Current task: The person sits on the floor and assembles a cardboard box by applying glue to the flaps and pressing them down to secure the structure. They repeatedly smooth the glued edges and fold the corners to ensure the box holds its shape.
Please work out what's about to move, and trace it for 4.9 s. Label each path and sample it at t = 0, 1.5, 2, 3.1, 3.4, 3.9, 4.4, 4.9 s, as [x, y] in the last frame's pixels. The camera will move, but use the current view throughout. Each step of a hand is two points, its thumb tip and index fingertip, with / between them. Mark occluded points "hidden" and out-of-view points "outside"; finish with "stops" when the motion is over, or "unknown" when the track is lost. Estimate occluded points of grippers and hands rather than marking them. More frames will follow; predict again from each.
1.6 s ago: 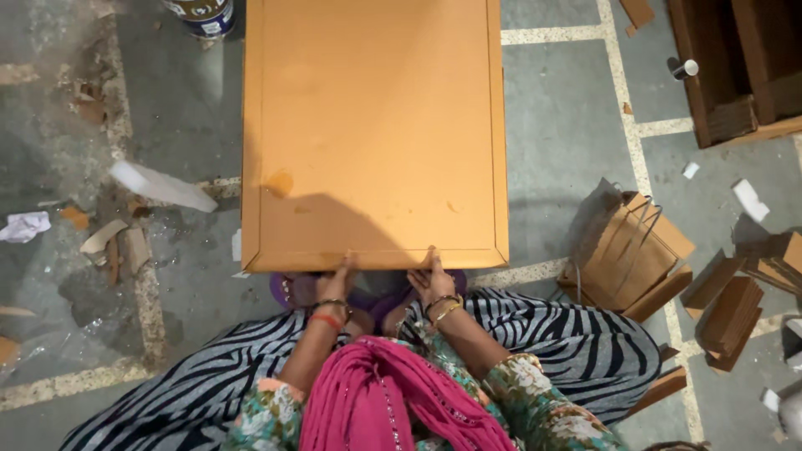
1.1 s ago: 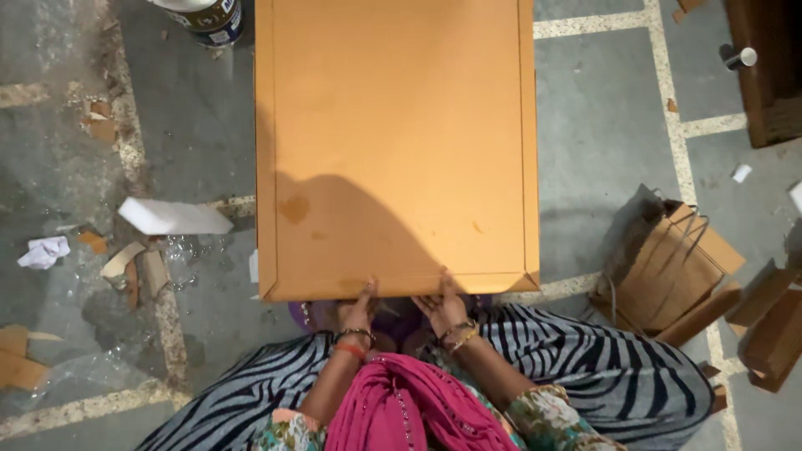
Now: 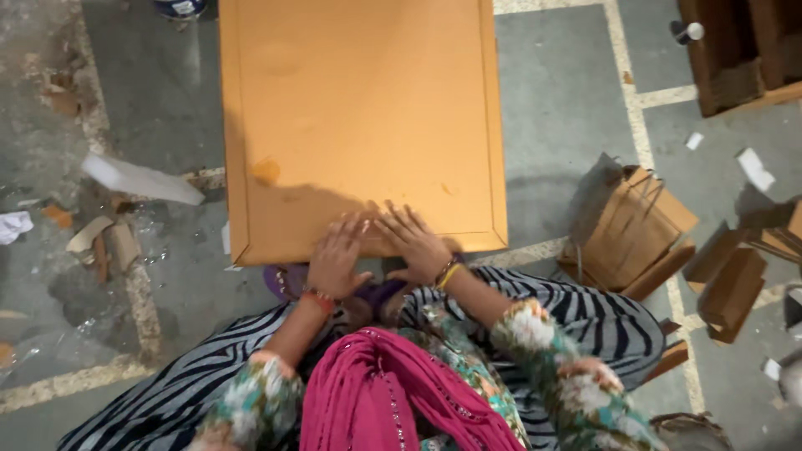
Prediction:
left hand: [369, 269]/[366, 223] [288, 276]/[276, 224] [256, 244]/[247, 212] [285, 219]/[272, 197] [286, 219]/[274, 200] [283, 222]/[273, 206] [344, 240]/[326, 210] [342, 235]/[331, 212]
right hand: [389, 273]/[378, 221] [429, 267]/[414, 233] [435, 241]/[427, 217] [284, 242]/[282, 205] [288, 240]/[287, 208] [318, 252]/[308, 226] [335, 249]/[333, 215] [337, 245]/[337, 209]

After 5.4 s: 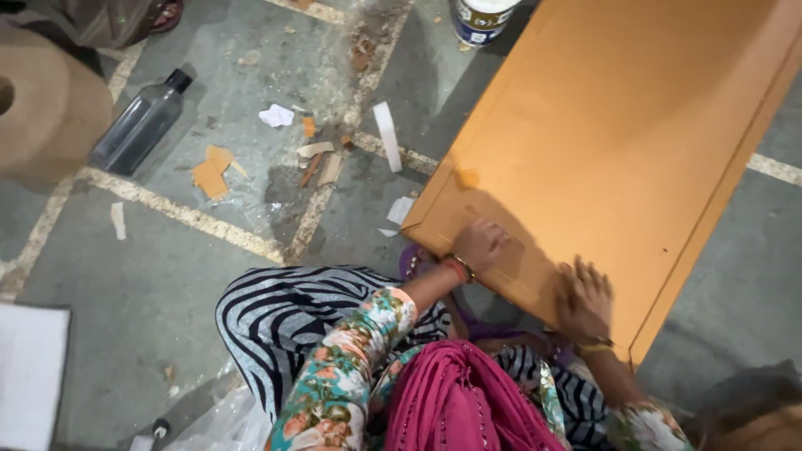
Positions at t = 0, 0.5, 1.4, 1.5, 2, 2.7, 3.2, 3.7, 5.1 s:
left hand: [504, 242]/[503, 240] [476, 222]/[484, 209] [508, 246]/[497, 244] [513, 248]/[507, 241] [527, 254]/[527, 226] [519, 251]/[522, 225] [474, 235]/[472, 208] [476, 237]/[475, 211] [488, 216]/[483, 192]
right hand: [556, 289]/[563, 262] [572, 304]/[577, 280] [536, 280]/[556, 256] [515, 272]/[534, 245] [498, 257]/[510, 227] [501, 260]/[511, 230] [558, 291]/[555, 269] [563, 291]/[559, 270] [463, 238]/[484, 201]

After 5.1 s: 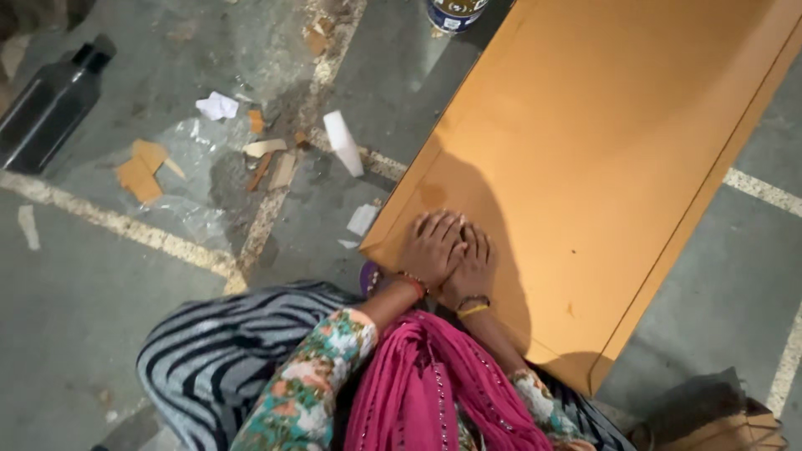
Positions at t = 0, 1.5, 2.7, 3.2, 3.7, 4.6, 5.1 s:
left hand: [463, 248]/[458, 220] [439, 247]/[441, 236] [463, 302]/[469, 278] [459, 279]/[464, 248] [464, 275]/[466, 236] [475, 298]/[478, 260] [497, 280]/[501, 255]
right hand: [435, 270]/[458, 230] [553, 321]/[561, 297] [433, 299]/[444, 263] [468, 313]/[471, 280] [594, 351]/[590, 328] [549, 322]/[576, 303] [473, 277]/[490, 245]

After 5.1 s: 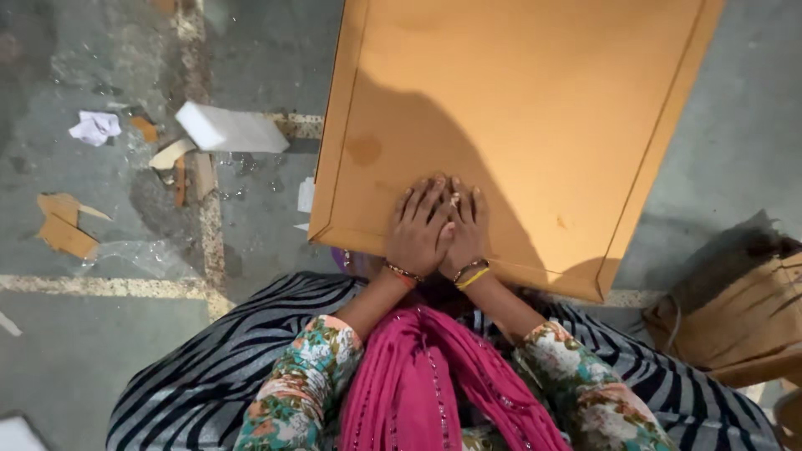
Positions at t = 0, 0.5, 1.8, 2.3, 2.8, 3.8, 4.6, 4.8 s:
large orange-brown cardboard box: [508, 113] [508, 113] [508, 113] [508, 113] [489, 128] [513, 100] [508, 109] [488, 104]
left hand: [451, 226]/[449, 196] [453, 220]/[454, 193] [399, 216]/[396, 201] [379, 204]/[371, 187] [330, 178]/[326, 171] [345, 181]/[341, 173] [354, 182]/[344, 176] [335, 158]/[324, 155]
right hand: [428, 228]/[436, 188] [434, 226]/[440, 185] [533, 257]/[529, 232] [492, 257]/[491, 227] [601, 255]/[599, 244] [605, 262]/[604, 254] [597, 268]/[596, 260] [635, 208]/[626, 200]

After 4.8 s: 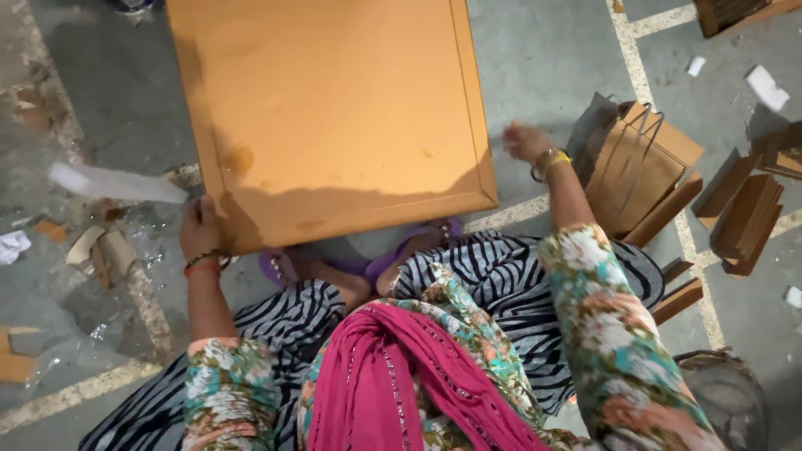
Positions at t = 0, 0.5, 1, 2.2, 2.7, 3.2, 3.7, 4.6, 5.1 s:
large orange-brown cardboard box: [330, 100] [318, 74] [322, 50] [332, 26] [343, 40] [344, 50] [345, 53] [351, 56] [355, 49]
left hand: [211, 199]/[204, 201] [214, 163]/[182, 169] [217, 159]/[187, 166] [216, 170]/[187, 173] stops
right hand: [502, 144]/[496, 141] [462, 105]/[473, 108] [458, 27]/[475, 40] outside/[479, 2] outside outside outside outside outside

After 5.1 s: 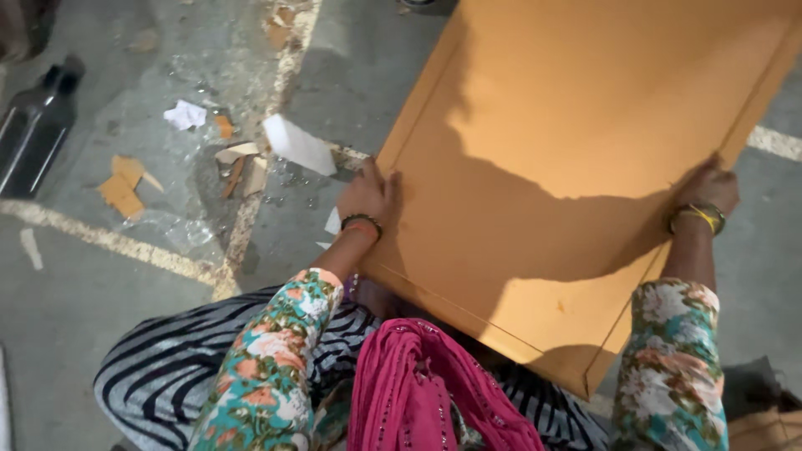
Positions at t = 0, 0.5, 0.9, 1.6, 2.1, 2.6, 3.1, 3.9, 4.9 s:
large orange-brown cardboard box: [570, 157] [568, 152] [555, 158] [525, 158] [522, 159] [537, 153] [553, 166] [580, 170] [548, 201]
left hand: [395, 173]/[370, 157] [394, 177]/[371, 161] [405, 168]/[380, 162] [410, 153]/[384, 146] [410, 154]/[383, 142] [415, 151]/[386, 136] [414, 161]/[384, 144] [413, 158]/[387, 140] [416, 136]/[400, 148]
right hand: [717, 153]/[711, 179] [704, 160]/[706, 182] [664, 208]/[676, 223] [629, 264]/[636, 276] [628, 265]/[632, 274] [662, 236]/[664, 249] [723, 147]/[724, 168] [762, 145]/[747, 140] [685, 229]/[692, 243]

